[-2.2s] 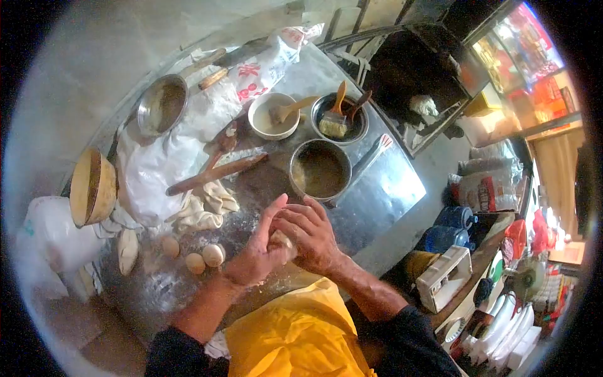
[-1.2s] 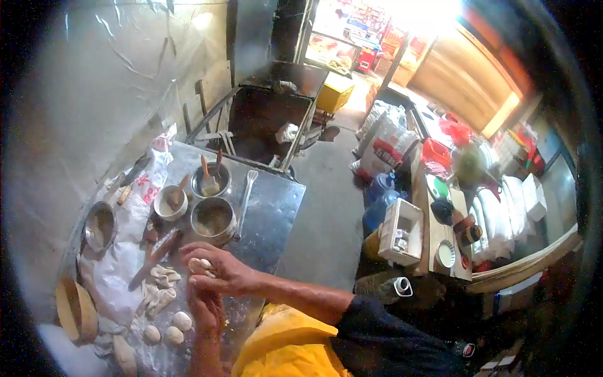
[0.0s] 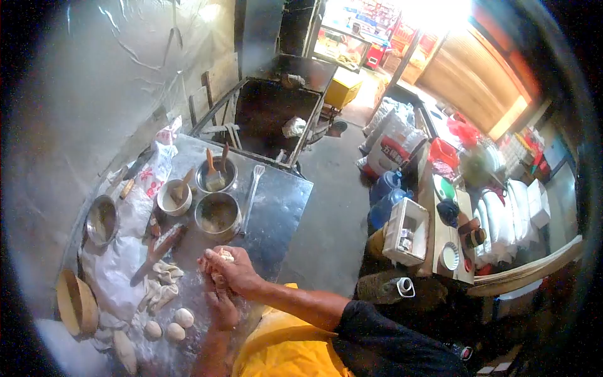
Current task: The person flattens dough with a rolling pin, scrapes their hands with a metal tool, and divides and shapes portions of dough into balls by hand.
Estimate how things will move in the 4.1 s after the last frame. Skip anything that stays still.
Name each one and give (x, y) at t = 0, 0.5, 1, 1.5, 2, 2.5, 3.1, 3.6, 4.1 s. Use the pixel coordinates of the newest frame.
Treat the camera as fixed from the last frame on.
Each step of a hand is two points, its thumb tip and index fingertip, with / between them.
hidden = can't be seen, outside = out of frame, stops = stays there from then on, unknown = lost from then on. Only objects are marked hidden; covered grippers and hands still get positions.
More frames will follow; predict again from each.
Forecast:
round dough ball: (223, 258) (204, 291) (222, 301) (201, 292) (190, 320) (180, 345) (185, 337) stops
left hand: (195, 283)/(205, 255) (204, 289)/(211, 270) (220, 300)/(218, 294) (195, 301)/(185, 288) (204, 277)/(199, 263) (185, 342)/(171, 333) (189, 340)/(173, 333) (164, 332)/(141, 328) (166, 305)/(158, 296)
right hand: (206, 253)/(206, 265) (216, 288)/(210, 278) (252, 283)/(248, 281) (234, 266)/(234, 262) (227, 269)/(219, 253) (239, 291)/(236, 283) (241, 306)/(238, 301) (230, 302)/(227, 297) (174, 274)/(175, 262)

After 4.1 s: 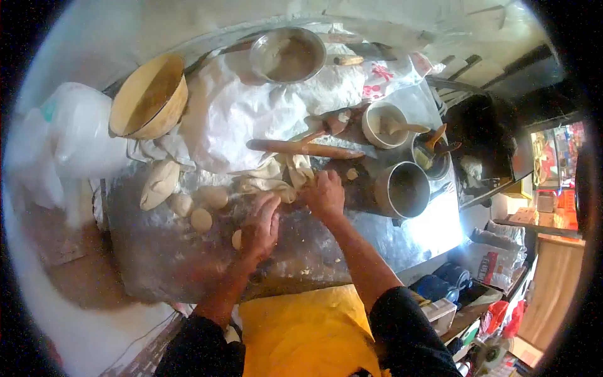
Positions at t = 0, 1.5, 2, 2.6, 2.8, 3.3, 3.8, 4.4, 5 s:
pale dough portion: (269, 188) (274, 227) (345, 247) (322, 249) (328, 266) (340, 301) (327, 247) (341, 207) (352, 253)
folded dough strip: (301, 172) (315, 180) stops
left hand: (275, 215)/(277, 198) (284, 233)/(283, 225) (337, 261)/(347, 252) (338, 265)/(333, 253) (341, 283)/(341, 274) (351, 310)/(349, 311) (342, 248)/(345, 228) (352, 204)/(355, 192) (362, 270)/(378, 260)
right hand: (309, 186)/(322, 176) (333, 199)/(336, 188) (345, 253)/(344, 244) (360, 260)/(348, 255) (356, 273)/(352, 271) (370, 251)/(374, 251) (406, 179)/(405, 174) (404, 186)/(398, 185) (366, 272)/(360, 258)

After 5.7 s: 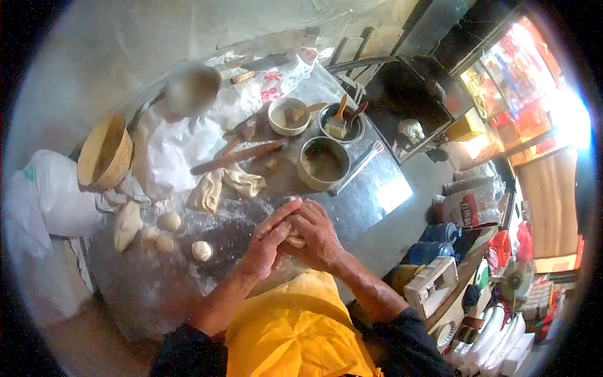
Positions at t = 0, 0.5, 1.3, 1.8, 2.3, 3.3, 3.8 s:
pale dough portion: (295, 238) (284, 220) (292, 224) (305, 219) (311, 214) (294, 235) (273, 255)
left hand: (290, 229)/(296, 203) (293, 220)/(301, 186) (301, 232)/(307, 187) (300, 225)/(314, 205) (295, 219)/(301, 197) (293, 234)/(302, 217) (279, 262)/(277, 254)
right hand: (285, 244)/(283, 219) (283, 227)/(281, 197) (290, 222)/(291, 201) (300, 218)/(303, 206) (311, 206)/(296, 211) (303, 228)/(296, 224) (302, 257)/(299, 254)

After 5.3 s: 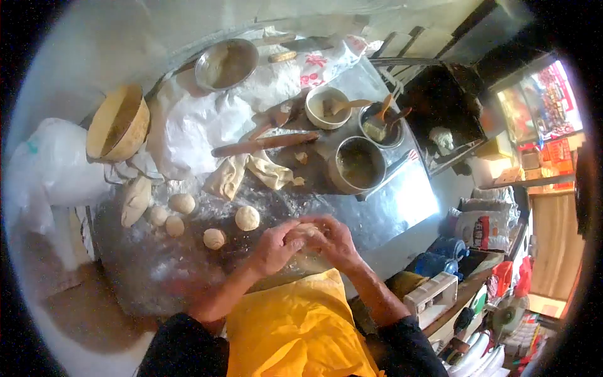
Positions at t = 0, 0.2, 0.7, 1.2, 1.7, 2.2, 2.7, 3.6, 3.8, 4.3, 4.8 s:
pale dough piece: (303, 234) (303, 249) (301, 275) (256, 214) (297, 234) (300, 202) (315, 207) (298, 250) (312, 242) (337, 240) (364, 237)
small dough scrap: (299, 181) (299, 181) (299, 181) (305, 185) (358, 151) (348, 161) hidden hidden hidden hidden hidden
left hand: (301, 241)/(300, 220) (305, 253)/(303, 233) (303, 269)/(307, 272) (259, 212)/(261, 203) (296, 233)/(304, 226) (302, 204)/(306, 195) (318, 212)/(324, 198) (305, 259)/(324, 218) (308, 254)/(336, 226) (357, 235)/(349, 185) (357, 259)/(358, 227)
right hand: (309, 234)/(302, 222) (313, 245)/(307, 234) (329, 207)/(331, 206) (309, 190)/(309, 181) (363, 155)/(361, 150) (351, 166)/(352, 166) (319, 212)/(332, 191) (297, 252)/(301, 231) (301, 252)/(311, 219) (326, 232)/(335, 210) (361, 231)/(354, 214)

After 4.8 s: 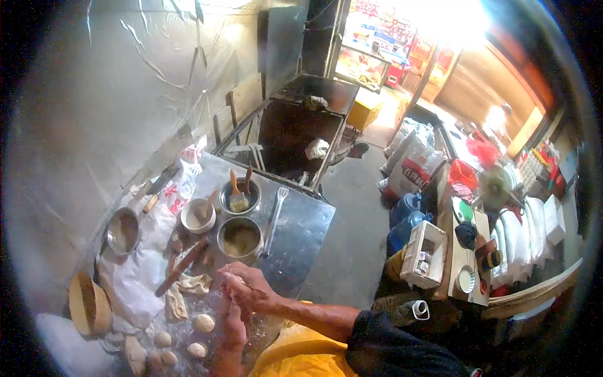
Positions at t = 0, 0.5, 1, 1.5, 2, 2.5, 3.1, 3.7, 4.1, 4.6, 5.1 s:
pale dough piece: (233, 281) (249, 298) (252, 297) (238, 323) (192, 298) (209, 305) (224, 310) (187, 315) stops
left hand: (227, 296)/(233, 277) (240, 310)/(233, 286) (246, 307)/(240, 290) (245, 317)/(246, 310) (200, 291)/(190, 282) (229, 294)/(219, 278) (219, 331)/(199, 316) (212, 324)/(202, 310) (276, 347)/(282, 335) (272, 328)/(265, 310) (172, 306)/(160, 304)
right hand: (225, 279)/(220, 273) (236, 300)/(236, 304) (243, 289)/(242, 302) (251, 322)/(243, 315) (267, 283)/(266, 281) (256, 286)/(249, 271) (265, 293)/(259, 284) (286, 298)/(283, 283) (222, 316)/(214, 298) (273, 301)/(270, 284) (260, 296)/(251, 282)

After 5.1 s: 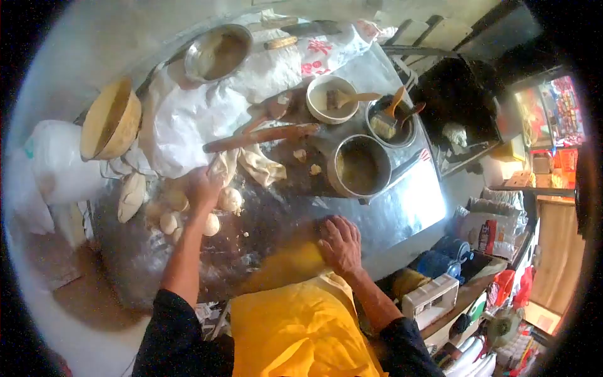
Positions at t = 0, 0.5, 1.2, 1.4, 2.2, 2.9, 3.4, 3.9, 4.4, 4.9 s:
folded dough strip: (222, 167) (294, 213) (287, 236) (293, 247) (274, 224) (295, 291) (258, 240) (323, 202) (304, 185) (304, 252)
small dough scrap: (316, 170) (316, 170) (316, 170) (316, 170) (316, 170) (316, 170) (307, 170) (357, 156) (325, 177) hidden
left hand: (215, 175)/(202, 162) (280, 202)/(278, 179) (287, 242)/(295, 237) (295, 258)/(303, 247) (267, 209)/(270, 204) (294, 286)/(307, 281) (257, 245)/(261, 223) (320, 200)/(323, 185) (298, 180)/(305, 169) (296, 259)/(318, 230)
right hand: (323, 243)/(330, 222) (333, 208)/(331, 199) (288, 257)/(299, 255) (307, 263)/(309, 255) (308, 228)/(315, 220) (294, 276)/(293, 270) (307, 181)/(307, 176) (358, 162)/(356, 161) (328, 177)/(325, 171) (294, 274)/(301, 235)

